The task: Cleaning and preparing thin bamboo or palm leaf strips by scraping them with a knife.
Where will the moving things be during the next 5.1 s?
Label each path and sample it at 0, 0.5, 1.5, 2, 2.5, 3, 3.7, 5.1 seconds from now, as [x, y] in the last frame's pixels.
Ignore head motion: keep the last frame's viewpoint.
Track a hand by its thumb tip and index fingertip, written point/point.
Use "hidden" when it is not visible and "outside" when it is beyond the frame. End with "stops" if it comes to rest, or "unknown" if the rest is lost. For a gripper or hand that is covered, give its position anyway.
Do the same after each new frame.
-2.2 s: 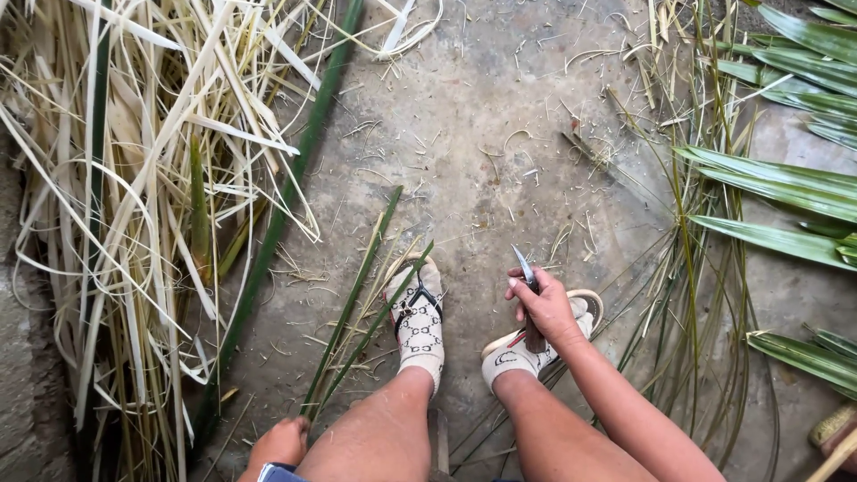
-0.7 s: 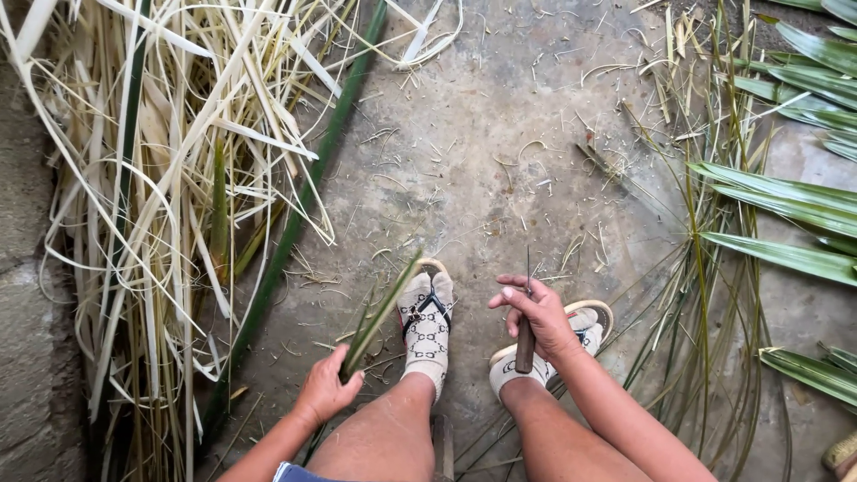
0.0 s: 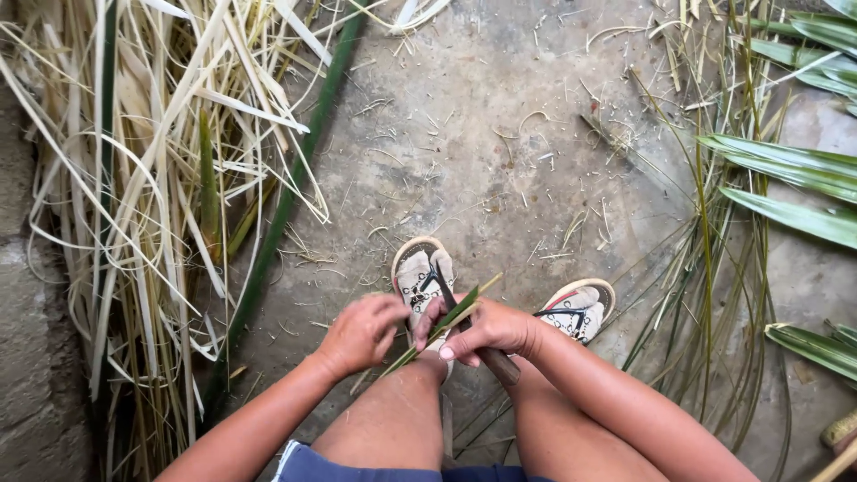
small knife with wooden handle: [475, 337] [484, 329] [472, 318] [503, 295] [522, 302] [525, 318] [535, 341] [523, 293]
bunch of long green strips: [418, 348] [408, 355] [380, 340] [332, 324] [354, 306] [383, 254] stops
left hand: [389, 333]/[405, 316] [368, 288]/[354, 277] [370, 253]/[385, 245] [376, 253]/[381, 254] [388, 260]/[379, 250] [396, 264]/[389, 261] [401, 250]/[398, 246] [483, 266]/[495, 269]
right hand: [446, 355]/[423, 327] [451, 340]/[439, 321] [435, 316]/[424, 278] [472, 276]/[464, 264] [520, 259]/[507, 265] [520, 282]/[510, 283] [536, 306]/[519, 305] [513, 266]/[504, 247]

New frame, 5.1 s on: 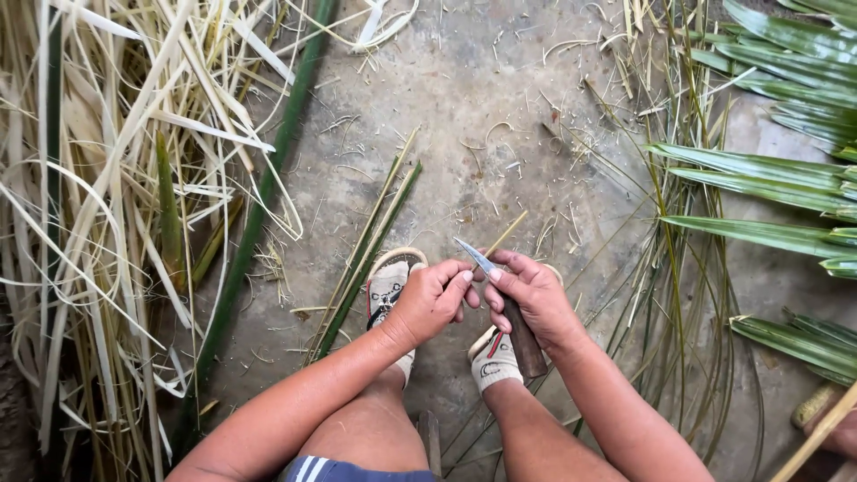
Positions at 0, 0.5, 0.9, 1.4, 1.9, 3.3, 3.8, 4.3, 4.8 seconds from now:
small knife with wooden handle: [506, 300] [506, 303] [658, 250] [494, 301] [520, 291] [625, 241] [506, 304] [534, 272] [506, 303]
thin yellow-green strip: [474, 270] [476, 270] [454, 287] [468, 269] [478, 272] [458, 283] [474, 272] stops
left hand: [464, 275]/[477, 277] [470, 273]/[478, 294] [454, 295]/[462, 304] [465, 272]/[473, 278] [474, 280]/[478, 292] [456, 288]/[467, 289] [470, 277]/[472, 283] [472, 279]/[473, 286] [464, 278]/[470, 285]
right hand: [494, 273]/[484, 255] [493, 274]/[486, 256] [648, 223]/[642, 200] [483, 275]/[478, 259] [505, 264]/[503, 258] [616, 205]/[610, 198] [490, 275]/[485, 263] [538, 233]/[530, 225] [494, 272]/[486, 257]

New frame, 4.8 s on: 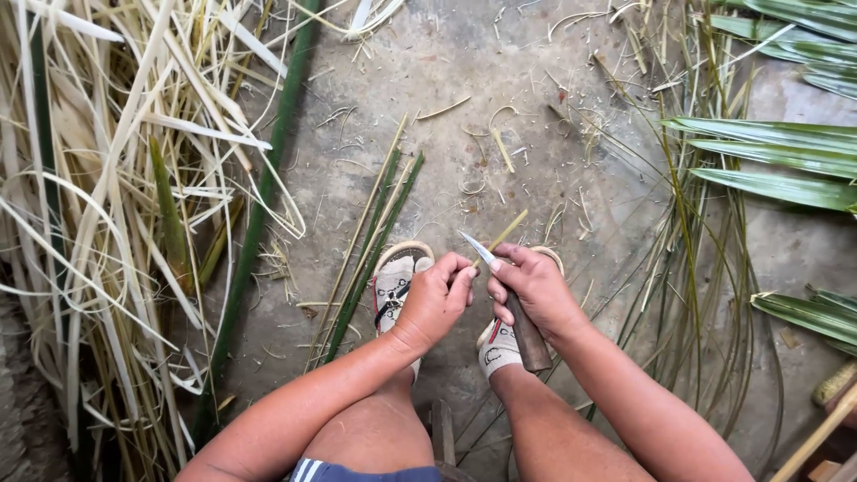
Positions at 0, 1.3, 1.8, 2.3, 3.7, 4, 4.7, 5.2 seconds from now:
small knife with wooden handle: [512, 295] [599, 242] [534, 292] [562, 280] [537, 266] [606, 226] [533, 282] [513, 299]
left hand: [468, 270]/[473, 276] [462, 274]/[471, 281] [464, 260]/[475, 263] [463, 254]/[477, 256] [473, 266]/[484, 270] [469, 272]/[480, 276] [474, 265]/[490, 271] [477, 270]/[479, 275]
right hand: [498, 263]/[490, 247] [588, 208]/[577, 195] [531, 261]/[518, 240] [561, 248]/[549, 224] [534, 236]/[525, 231] [609, 188]/[595, 179] [524, 251]/[512, 236] [499, 268]/[486, 262]

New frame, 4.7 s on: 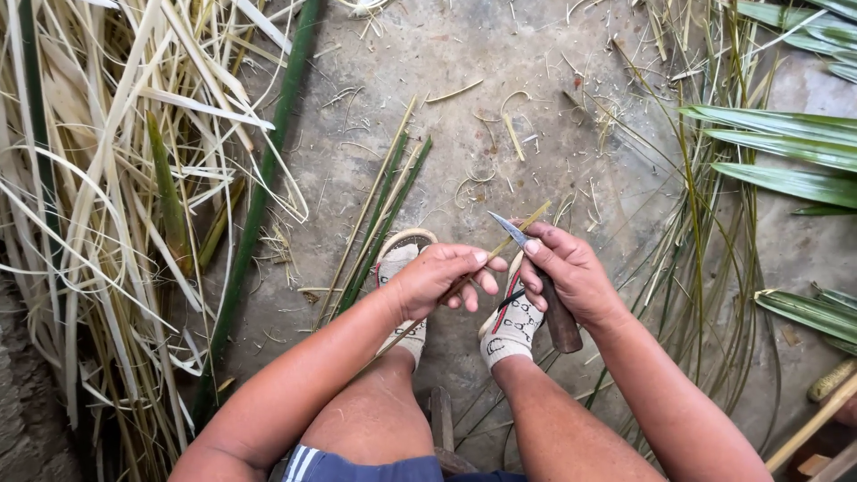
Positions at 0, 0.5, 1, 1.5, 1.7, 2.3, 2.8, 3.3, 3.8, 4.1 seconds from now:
small knife with wooden handle: [542, 276] [521, 293] [544, 276] [562, 274] [529, 293] [583, 249] [532, 291] [526, 289] [619, 234] [543, 286]
right hand: [533, 243]/[522, 228] [508, 260]/[494, 254] [532, 246]/[515, 229] [559, 241]/[549, 214] [520, 264]/[506, 240] [596, 212]/[585, 185] [523, 261]/[511, 235] [520, 250]/[510, 237] [627, 186]/[610, 175] [541, 253]/[530, 230]

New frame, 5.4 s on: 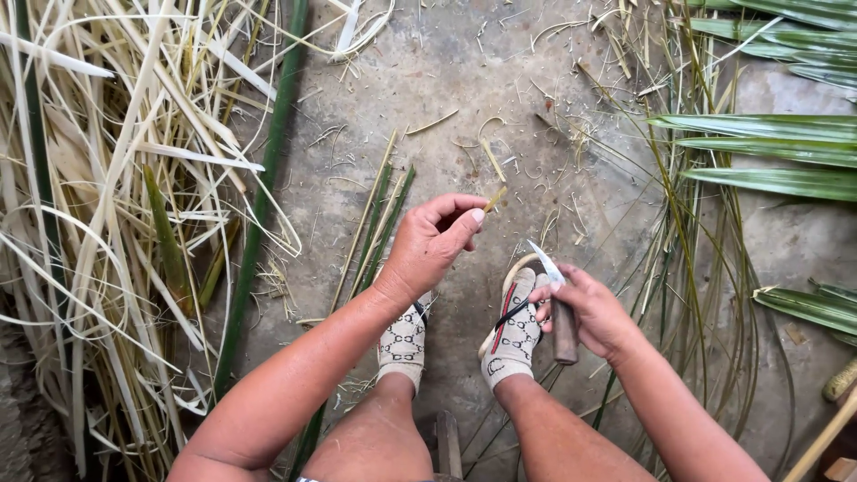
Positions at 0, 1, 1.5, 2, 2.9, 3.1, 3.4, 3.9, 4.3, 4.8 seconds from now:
small knife with wooden handle: [560, 300] [596, 293] [584, 286] [574, 297] [683, 232] [630, 253] [563, 285] [541, 298] [537, 302] [674, 265]
thin yellow-green strip: [482, 212] [510, 206] [552, 276] [556, 293] [544, 346] [527, 294] [518, 282] [519, 296] [519, 296] [523, 321]
left hand: [478, 216]/[487, 203] [504, 213]/[520, 189] [547, 277]/[554, 264] [556, 294]/[556, 289] [536, 326]/[544, 322] [523, 295]/[532, 295] [515, 285]/[515, 281] [521, 301]/[519, 292] [517, 296]/[518, 299] [518, 331]/[527, 334]
right hand: [556, 283]/[555, 263] [605, 273]/[582, 278] [564, 298]/[572, 291] [552, 311]/[570, 293] [660, 217]/[652, 250] [623, 236]/[625, 267] [554, 287]/[555, 308] [527, 308]/[531, 310] [527, 315]/[533, 310] [692, 207]/[656, 239]

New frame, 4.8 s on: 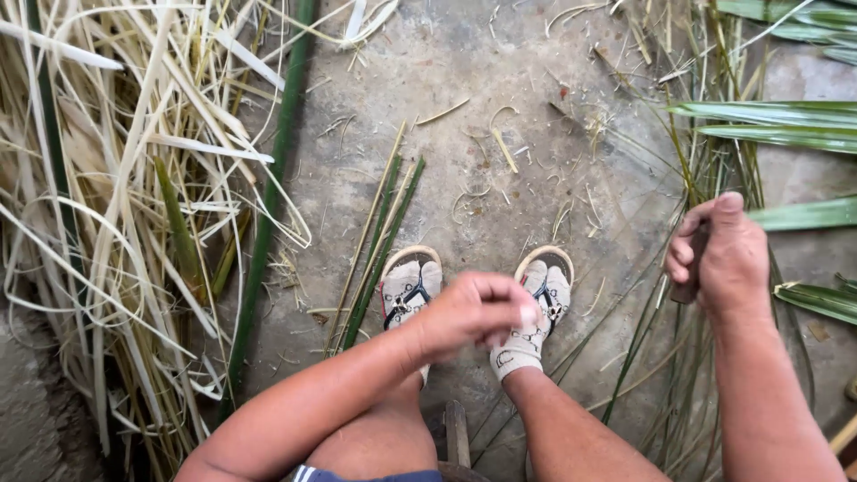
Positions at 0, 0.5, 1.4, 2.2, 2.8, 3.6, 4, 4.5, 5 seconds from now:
small knife with wooden handle: [694, 254] [571, 293] [558, 303] [576, 256] [535, 296] [556, 289] [696, 229] [574, 280] [548, 269]
thin yellow-green strip: [532, 311] [519, 267] [521, 273] [515, 270] [511, 263] [516, 264] [492, 270] [492, 256] [492, 253]
left hand: [526, 321]/[535, 324] [515, 270]/[522, 265] [522, 272]/[520, 276] [511, 278]/[511, 256] [503, 270]/[509, 263] [512, 270]/[517, 268] [486, 279]/[494, 274] [487, 257]/[493, 253] [485, 259]/[498, 239]
right hand: [716, 193]/[675, 227] [575, 282]/[560, 262] [552, 283]/[545, 236] [556, 243]/[559, 238] [540, 268]/[522, 252] [553, 257]/[538, 248] [694, 192]/[680, 166] [585, 242]/[555, 254] [537, 285]/[543, 275]

